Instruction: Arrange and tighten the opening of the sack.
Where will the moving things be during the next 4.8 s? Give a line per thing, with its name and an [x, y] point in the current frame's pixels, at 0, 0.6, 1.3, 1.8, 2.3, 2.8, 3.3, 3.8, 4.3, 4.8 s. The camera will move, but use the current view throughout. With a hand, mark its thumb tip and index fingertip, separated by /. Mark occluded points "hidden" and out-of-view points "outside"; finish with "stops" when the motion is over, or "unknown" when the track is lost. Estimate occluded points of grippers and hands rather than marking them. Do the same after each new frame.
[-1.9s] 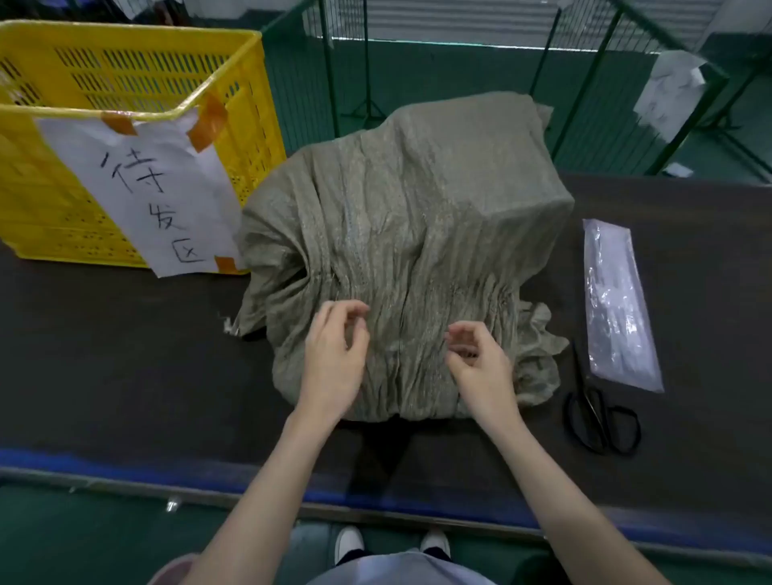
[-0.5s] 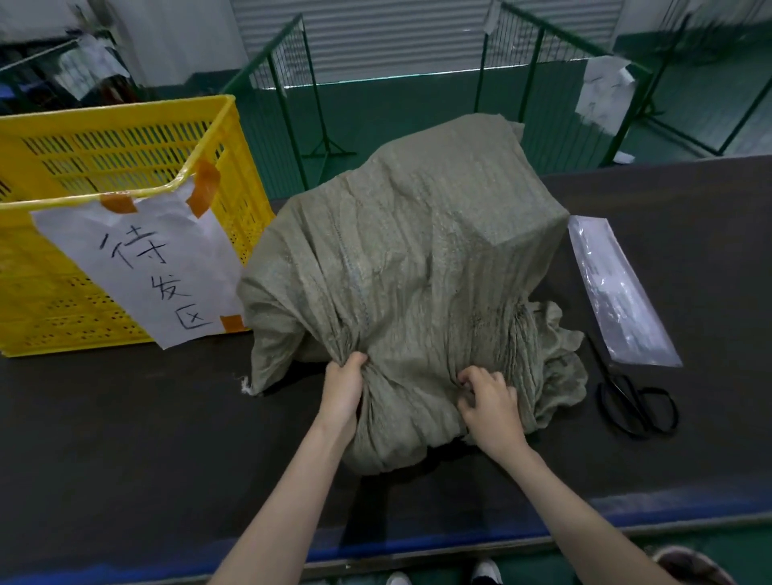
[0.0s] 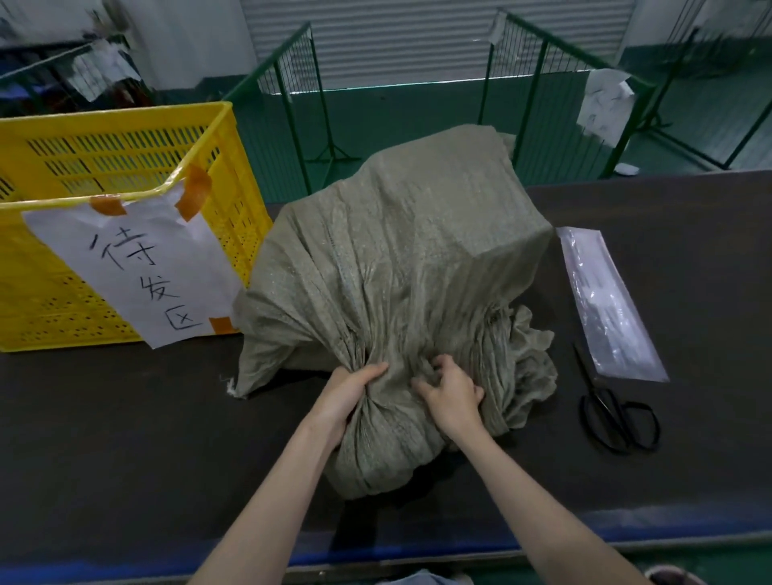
grey-green woven sack: [396, 302] [401, 306] [408, 300] [403, 302] [405, 304] [404, 252] [408, 292] [410, 322] [410, 326] [411, 329]
left hand: [391, 363]/[387, 360] [399, 342]/[399, 348] [425, 339]/[420, 333] [410, 325]/[410, 332] [416, 322]/[411, 326] [381, 219]/[389, 224] [388, 282]/[398, 292] [430, 330]/[424, 354] [412, 364]/[411, 362] [438, 354]/[439, 359]
right hand: [412, 377]/[432, 360] [450, 370]/[456, 361] [439, 387]/[444, 388] [463, 356]/[486, 332] [486, 365]/[479, 357] [546, 183]/[534, 181] [506, 261]/[489, 276] [468, 355]/[461, 358] [481, 364]/[477, 355] [466, 381]/[453, 360]

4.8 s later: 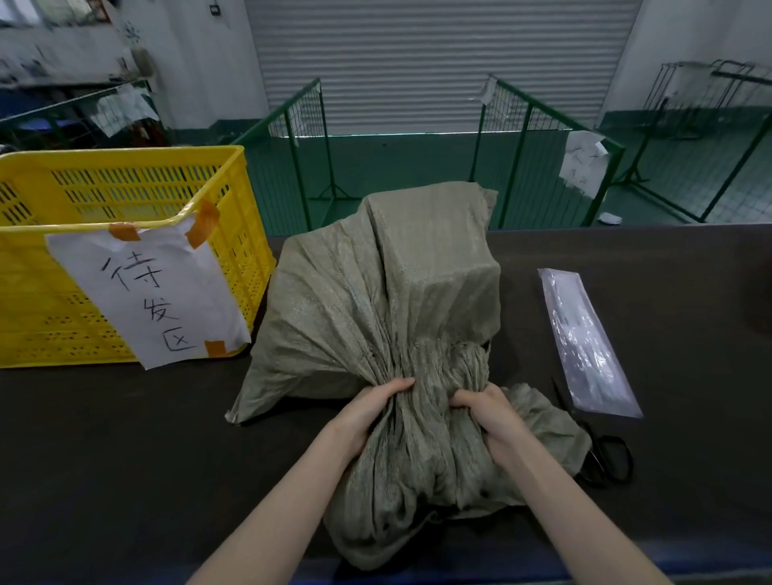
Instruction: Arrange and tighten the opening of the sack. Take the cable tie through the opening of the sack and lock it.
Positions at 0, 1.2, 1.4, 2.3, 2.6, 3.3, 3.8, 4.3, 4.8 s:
grey-green woven sack: [396, 356] [401, 355] [403, 358] [402, 357] [394, 323] [374, 320] [382, 330] stops
clear plastic packet of cable ties: [585, 344] [585, 344] [585, 344] [585, 344] [585, 344] [585, 344] [585, 344] [589, 336] [593, 328]
left hand: [420, 380]/[421, 387] [437, 377]/[439, 392] [428, 396]/[432, 394] [439, 396]/[445, 401] [408, 337]/[415, 345] [394, 340]/[400, 343] [402, 350]/[401, 351] [403, 350]/[405, 356] [404, 350]/[405, 357]
right hand: [446, 407]/[434, 387] [425, 420]/[419, 412] [424, 409]/[426, 401] [422, 443]/[408, 403] [422, 402]/[444, 375] [431, 463]/[446, 464] [480, 409]/[483, 398] [589, 407]/[596, 395] [598, 400]/[591, 397]

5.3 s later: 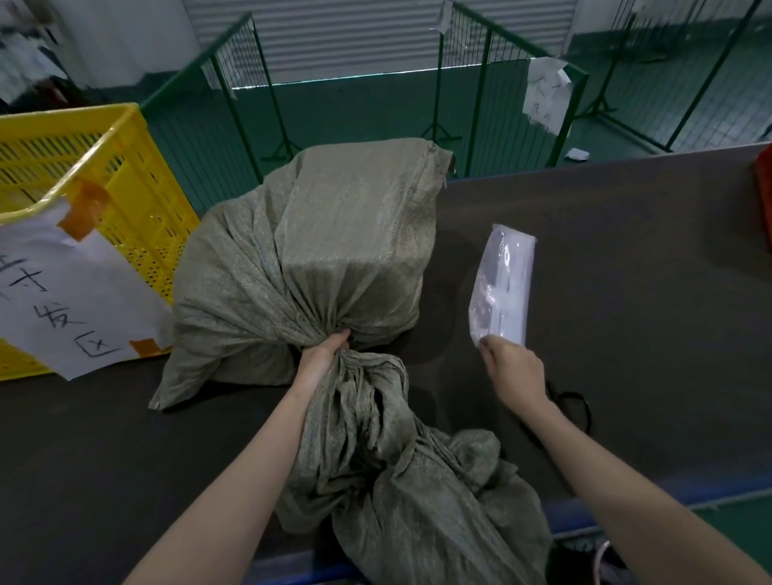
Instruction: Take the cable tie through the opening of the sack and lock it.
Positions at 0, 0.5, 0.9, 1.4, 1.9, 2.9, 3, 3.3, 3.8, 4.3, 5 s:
clear plastic packet of cable ties: [503, 289] [490, 315] [502, 310] [506, 309] [509, 301] [504, 299] [504, 298] [504, 300] [503, 308] [480, 327] [480, 327]
white cable tie: hidden hidden hidden hidden hidden hidden hidden hidden hidden [485, 310] [424, 324]
left hand: [348, 330]/[350, 335] [346, 332]/[345, 342] [348, 334]/[346, 349] [348, 336]/[346, 349] [348, 335]/[346, 349] [346, 339]/[348, 352] [346, 340]/[347, 353] [345, 342]/[345, 355] [346, 341]/[347, 354] [348, 344]/[349, 350] [354, 353]/[368, 353]
right hand: [484, 345]/[489, 354] [483, 390]/[494, 397] [507, 388]/[514, 390] [515, 369]/[517, 374] [510, 375]/[508, 371] [524, 372]/[519, 365] [521, 374]/[513, 362] [522, 376]/[515, 360] [524, 372]/[524, 376] [497, 254]/[491, 261] [430, 198]/[425, 204]

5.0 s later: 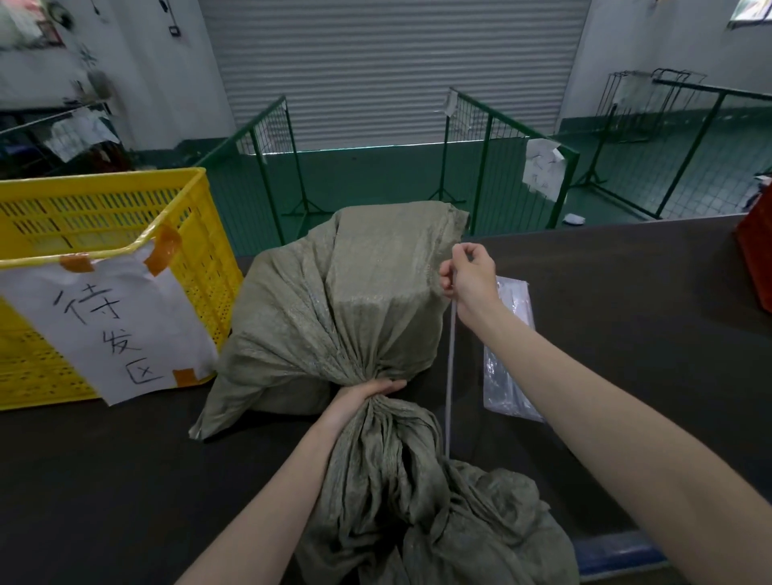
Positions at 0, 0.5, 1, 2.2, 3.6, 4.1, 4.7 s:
white cable tie: [451, 356] [445, 343] [436, 361] [452, 335] [402, 377] [313, 388] [392, 360]
left hand: [386, 383]/[396, 385] [418, 382]/[412, 378] [413, 383]/[423, 387] [406, 386]/[407, 390] [378, 370]/[355, 369] [293, 391]/[296, 394] [287, 314]/[290, 328]
right hand: [457, 249]/[453, 254] [483, 281]/[485, 277] [478, 327]/[485, 324] [447, 343]/[449, 345] [392, 383]/[411, 383] [396, 379]/[409, 383] [412, 341]/[406, 341]

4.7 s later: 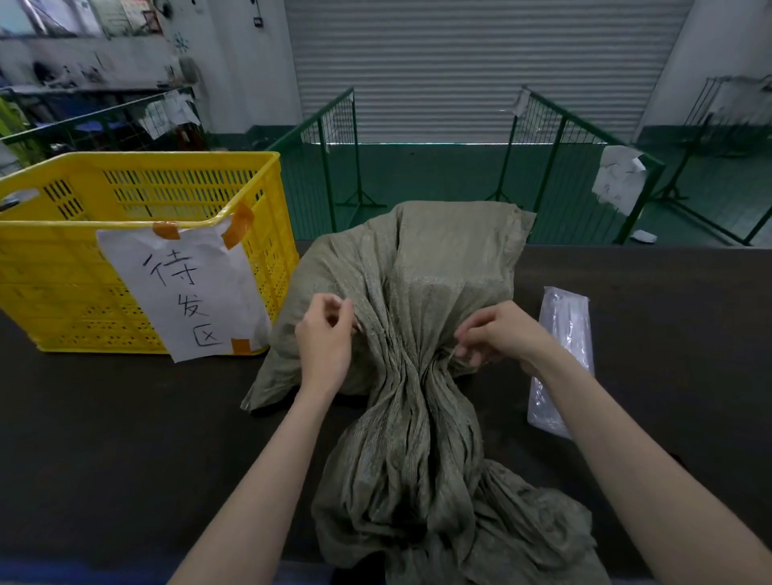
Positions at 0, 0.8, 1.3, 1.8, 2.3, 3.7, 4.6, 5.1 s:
white cable tie: [444, 359] [442, 296] [433, 297] [428, 306] [429, 306] [438, 319] [450, 322] [469, 325]
left hand: [347, 300]/[348, 314] [411, 301]/[419, 303] [414, 300]/[422, 307] [418, 301]/[420, 303] [424, 311]/[427, 306] [417, 326]/[419, 329] [431, 329]/[431, 333] [428, 338]/[429, 340]
right hand: [465, 343]/[460, 342] [445, 306]/[434, 316] [442, 300]/[440, 322] [430, 308]/[435, 330] [427, 312]/[428, 331] [499, 297]/[497, 310] [458, 306]/[460, 339] [494, 307]/[497, 340]

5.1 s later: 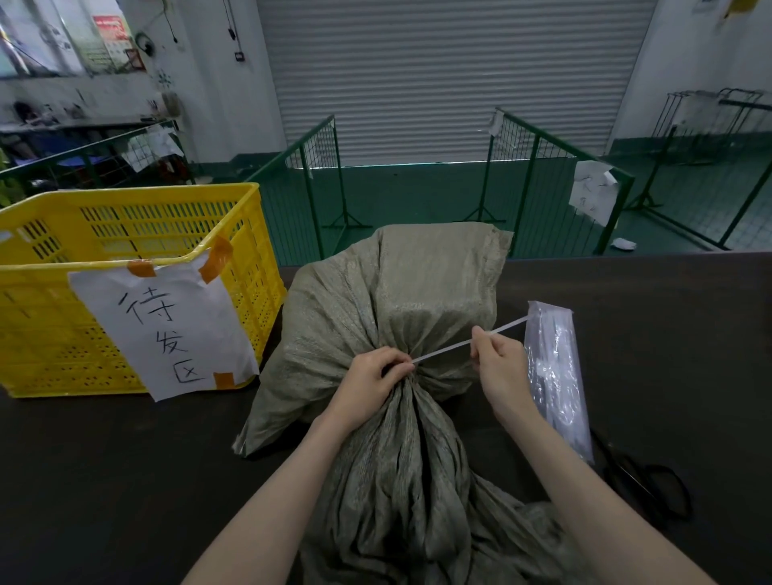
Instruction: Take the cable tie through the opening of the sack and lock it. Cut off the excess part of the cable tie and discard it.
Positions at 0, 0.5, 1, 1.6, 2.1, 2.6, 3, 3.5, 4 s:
grey-green woven sack: [392, 338] [392, 338] [392, 338] [392, 338] [392, 338] [389, 350] [401, 354] stops
white cable tie: [451, 347] [461, 352] [459, 358] [449, 346] [329, 374] [338, 380] [354, 360] [431, 347] [407, 346]
left hand: [411, 363]/[413, 364] [407, 371]/[409, 370] [404, 375]/[406, 373] [401, 375]/[400, 376] [367, 382]/[378, 383] [385, 378]/[390, 377] [396, 371]/[402, 376] [408, 377]/[406, 380] [409, 380]/[406, 380]
right hand: [475, 329]/[479, 362] [488, 332]/[486, 366] [492, 341]/[496, 370] [472, 344]/[475, 370] [436, 362]/[448, 375] [457, 360]/[465, 353] [481, 389]/[477, 375] [604, 463]/[604, 450] [635, 497]/[647, 479]

